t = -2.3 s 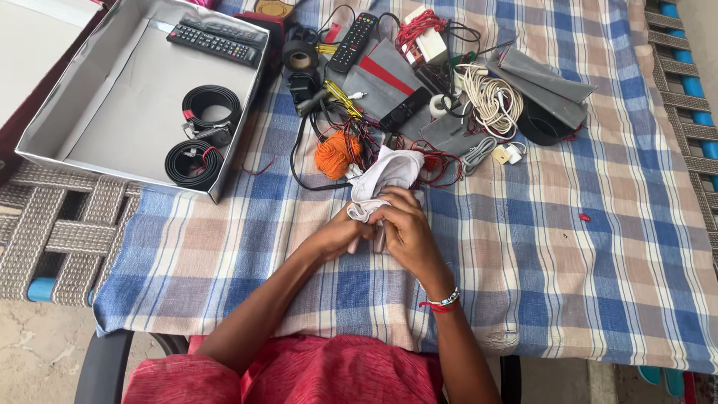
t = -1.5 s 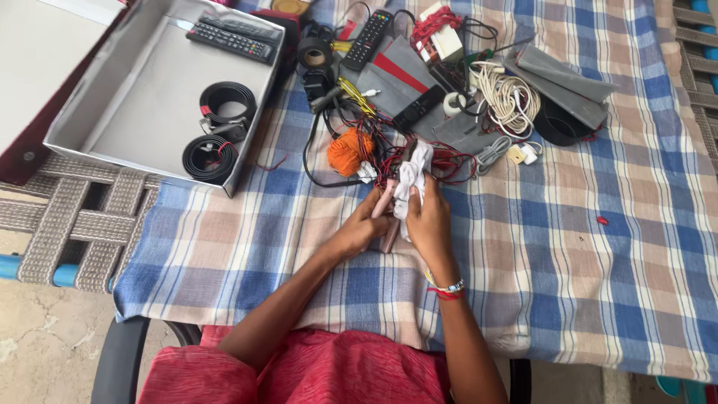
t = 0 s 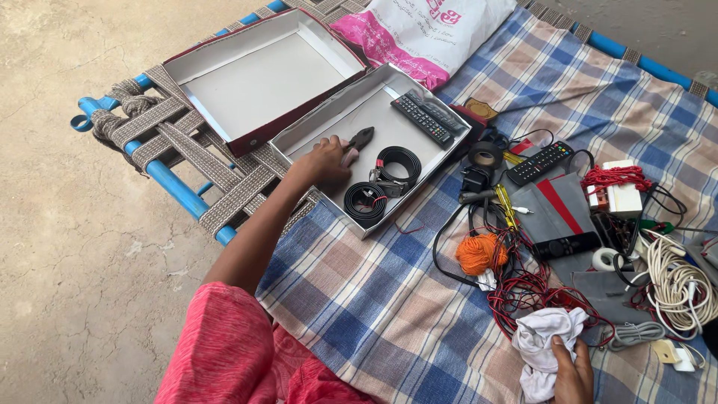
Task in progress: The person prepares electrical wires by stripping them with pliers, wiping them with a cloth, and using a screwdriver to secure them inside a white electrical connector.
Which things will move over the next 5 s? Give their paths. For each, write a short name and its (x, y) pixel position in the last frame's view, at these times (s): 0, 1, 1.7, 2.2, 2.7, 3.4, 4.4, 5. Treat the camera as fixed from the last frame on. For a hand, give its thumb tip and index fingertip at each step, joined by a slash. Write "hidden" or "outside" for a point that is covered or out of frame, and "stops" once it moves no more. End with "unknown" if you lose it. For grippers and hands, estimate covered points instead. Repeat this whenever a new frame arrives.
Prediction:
pink-handled pliers: (351, 147) (356, 174) stops
white cloth: (545, 346) (585, 374) (595, 387) (592, 392) (564, 373) (567, 370) (553, 365) (529, 361)
yellow screwdriver: (505, 205) (505, 205) (552, 302) (557, 382) (548, 377) (536, 370) (531, 326) (519, 305)
left hand: (354, 160)/(337, 144) (486, 201)/(502, 193) (529, 312)/(523, 304) (550, 385)/(541, 378) (527, 373)/(532, 360) (531, 380)/(540, 363) (526, 310)/(526, 310) (498, 264)/(497, 265)
right hand: (556, 339)/(558, 328) (600, 373)/(607, 353) (626, 391)/(634, 370) (630, 386)/(629, 377) (562, 355)/(560, 350) (573, 355)/(578, 347) (544, 357)/(563, 344) (537, 352)/(538, 339)

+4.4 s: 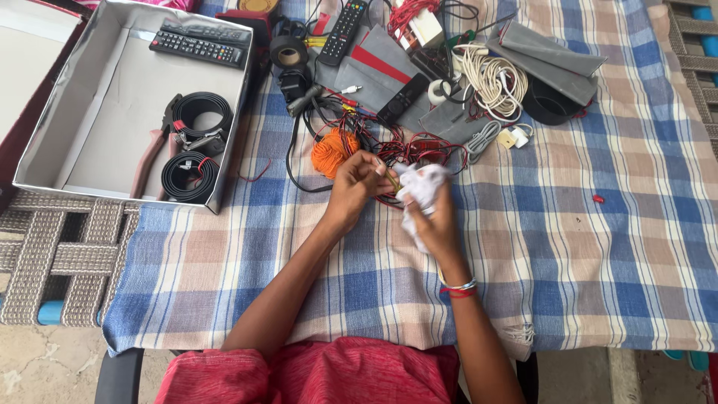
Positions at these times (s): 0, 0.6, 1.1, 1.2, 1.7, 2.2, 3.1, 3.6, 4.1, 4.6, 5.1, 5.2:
white cloth: (421, 196) (400, 206) (415, 195) (407, 177) (490, 203) (520, 225) (489, 216) (488, 212) (489, 209) (483, 216) stops
yellow screwdriver: (392, 177) (368, 167) (383, 171) (379, 174) (353, 162) (335, 189) (386, 193) (390, 184) (388, 203) (380, 196) (378, 201) (378, 205)
left hand: (382, 167)/(382, 167) (334, 144)/(334, 145) (360, 158)/(355, 161) (369, 165)/(363, 165) (320, 142)/(319, 146) (333, 143)/(340, 146) (396, 186)/(393, 175) (395, 186)/(392, 180) (396, 185)/(400, 176) (379, 173)/(390, 162) stops
right hand: (410, 195)/(422, 175) (400, 196)/(400, 184) (416, 190)/(418, 169) (390, 201)/(399, 166) (539, 190)/(552, 175) (450, 202)/(459, 180) (403, 172)/(410, 169) (421, 167)/(427, 164) (448, 157)/(460, 153) (391, 178)/(390, 170) (392, 179)/(391, 170) (389, 185)/(386, 175)

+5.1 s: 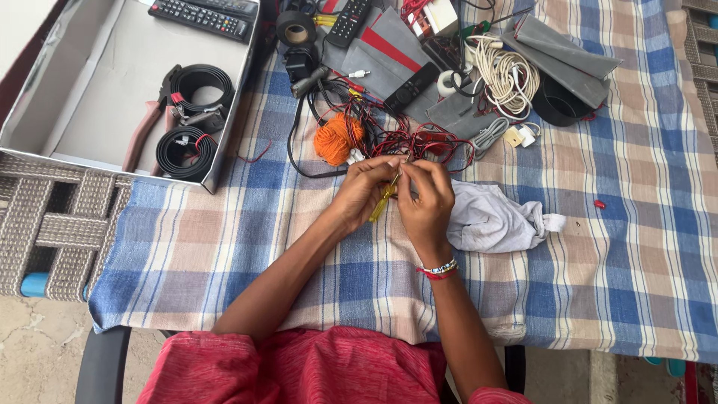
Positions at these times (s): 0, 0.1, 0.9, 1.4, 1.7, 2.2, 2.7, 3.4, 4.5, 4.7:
yellow screwdriver: (386, 195) (385, 199) (388, 197) (384, 193) (384, 190) (381, 170) (368, 166) (380, 164) (289, 132) (182, 114)
left hand: (393, 164)/(405, 161) (392, 165)/(403, 161) (387, 155)/(403, 159) (376, 147)/(386, 152) (376, 147)/(385, 149) (377, 149)/(373, 151) (354, 138)/(346, 144) (373, 155)/(369, 138) (286, 117)/(290, 104) (170, 86)/(171, 73)
right hand: (404, 175)/(404, 165) (400, 181)/(398, 170) (398, 188)/(397, 179) (394, 193)/(391, 184) (391, 190)/(389, 182) (388, 199)/(384, 186) (390, 194)/(386, 186) (395, 181)/(395, 178) (379, 200)/(373, 189) (386, 200)/(379, 190)

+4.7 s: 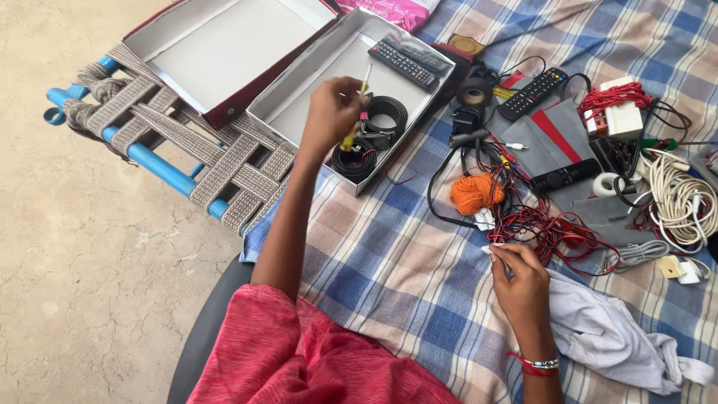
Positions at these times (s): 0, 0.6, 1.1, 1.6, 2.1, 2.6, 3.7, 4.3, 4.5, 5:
white cloth: (606, 334) (595, 331) (602, 322) (621, 321) (620, 327) (611, 329) (623, 330) stops
yellow screwdriver: (356, 118) (337, 143) (325, 137) (313, 132) stops
long green-handled screwdriver: (675, 144) (675, 144) (675, 144) (675, 144) (698, 136) outside (579, 238) (583, 251) (583, 251) (571, 247)
left hand: (358, 94)/(362, 85) (355, 124)/(339, 118) (383, 110)/(371, 102) (547, 222)/(555, 200) (670, 134)/(674, 122) outside (525, 249)/(528, 234) (525, 260)/(536, 238) (532, 258)/(535, 241) (528, 260)/(529, 249)
right hand: (496, 256)/(493, 244) (491, 259)/(490, 246) (494, 258)/(499, 247) (506, 263)/(507, 259) (504, 277)/(505, 278) (503, 275)/(501, 274) (558, 246)/(568, 245) (566, 246)/(572, 239) (565, 245)/(572, 239) (565, 248)/(580, 244)

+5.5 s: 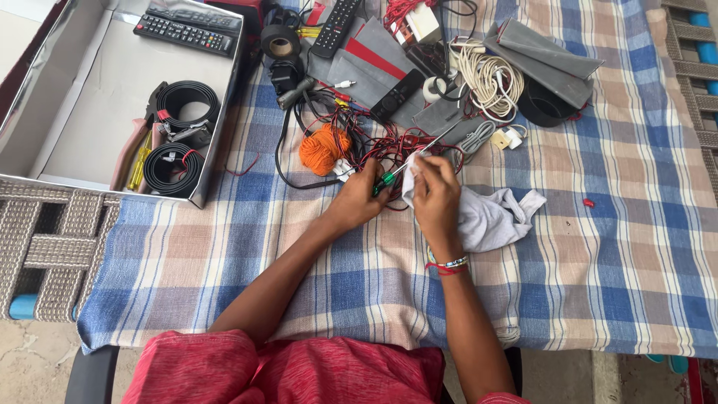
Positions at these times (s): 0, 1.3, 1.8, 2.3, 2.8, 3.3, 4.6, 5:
white cloth: (482, 215) (488, 210) (486, 208) (474, 220) (483, 218) (486, 195) (481, 203) (475, 213)
long green-handled screwdriver: (408, 162) (431, 182) (420, 185) (407, 158) (424, 172) (430, 185) (420, 173) (411, 160)
left hand: (390, 189)/(379, 173) (394, 206)/(396, 191) (398, 208)/(399, 198) (400, 192)/(386, 183) (400, 201)/(397, 189) (398, 207)/(399, 198) (400, 198)/(394, 195) (394, 198)/(385, 155)
right hand: (416, 172)/(416, 155) (465, 157)/(467, 145) (475, 154)/(462, 150) (403, 171)/(408, 176) (427, 162)/(432, 158) (488, 156)/(491, 153) (442, 152)/(438, 149) (396, 171)/(396, 166)

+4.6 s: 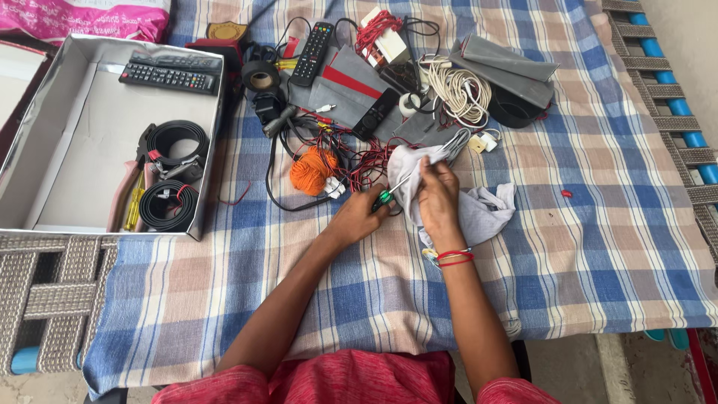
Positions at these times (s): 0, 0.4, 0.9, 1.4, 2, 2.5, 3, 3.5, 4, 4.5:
white cloth: (466, 204) (461, 214) (462, 214) (450, 215) (458, 216) (450, 215) (455, 215) (462, 214) (461, 215) (456, 215)
long green-handled screwdriver: (407, 178) (398, 167) (359, 187) (351, 180) (357, 185) (354, 184) (354, 166) (353, 172) stops
left hand: (391, 206)/(384, 204) (384, 207)/(372, 167) (347, 160)/(368, 173) (341, 159)/(363, 163) (347, 163)/(362, 165) (345, 161)/(358, 162) (361, 166)/(365, 171) (359, 170)/(361, 172) (353, 169)/(356, 172) (352, 169)/(356, 173)
right hand: (425, 160)/(421, 158) (384, 181)/(383, 177) (406, 166)/(400, 171) (362, 206)/(371, 188) (379, 198)/(373, 197) (366, 200)/(368, 203) (363, 195)/(366, 195) (379, 191)/(385, 195) (381, 192)/(381, 195) (384, 207)/(386, 188)

